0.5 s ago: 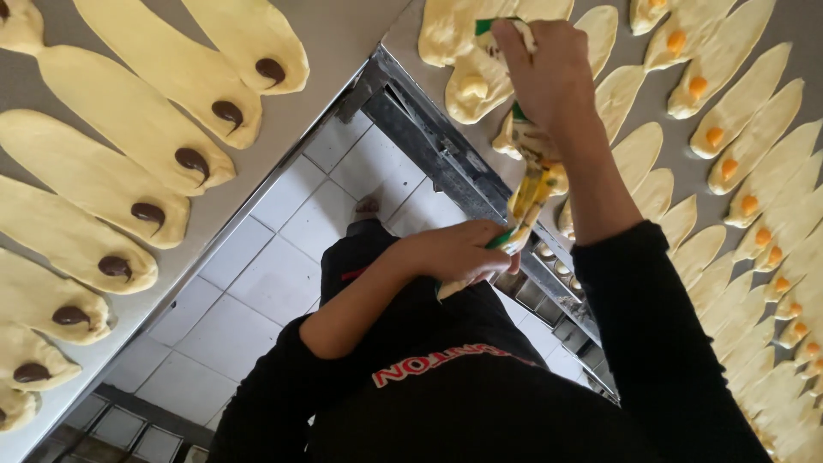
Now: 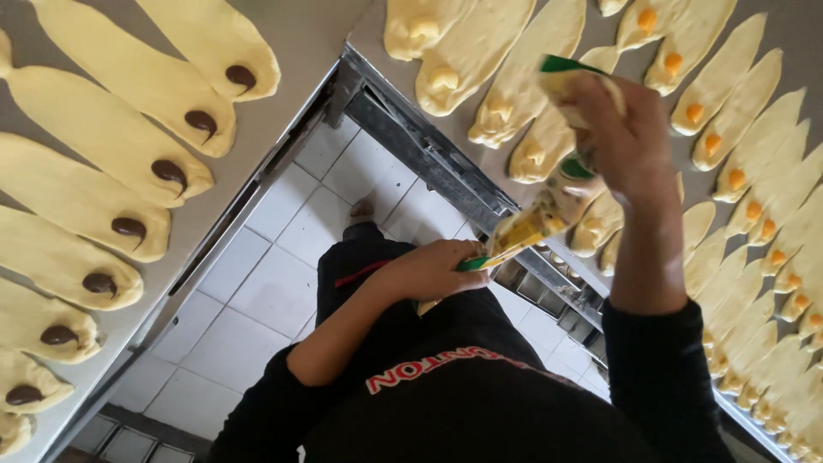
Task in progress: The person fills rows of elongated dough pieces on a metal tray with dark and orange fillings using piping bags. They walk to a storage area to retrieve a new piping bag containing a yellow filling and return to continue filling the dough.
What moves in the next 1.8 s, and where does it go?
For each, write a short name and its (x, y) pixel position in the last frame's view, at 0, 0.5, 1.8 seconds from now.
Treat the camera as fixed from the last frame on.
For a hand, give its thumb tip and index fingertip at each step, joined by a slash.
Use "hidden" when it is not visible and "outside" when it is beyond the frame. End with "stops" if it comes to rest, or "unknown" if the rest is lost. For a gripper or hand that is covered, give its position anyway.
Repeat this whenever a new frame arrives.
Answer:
yellow and green filling pouch: (550, 208) (545, 242) (621, 329)
left hand: (491, 278)/(482, 276) (511, 307)/(493, 296) (563, 387)/(541, 328)
right hand: (579, 87)/(562, 121) (545, 130)/(545, 153) (753, 320)/(705, 314)

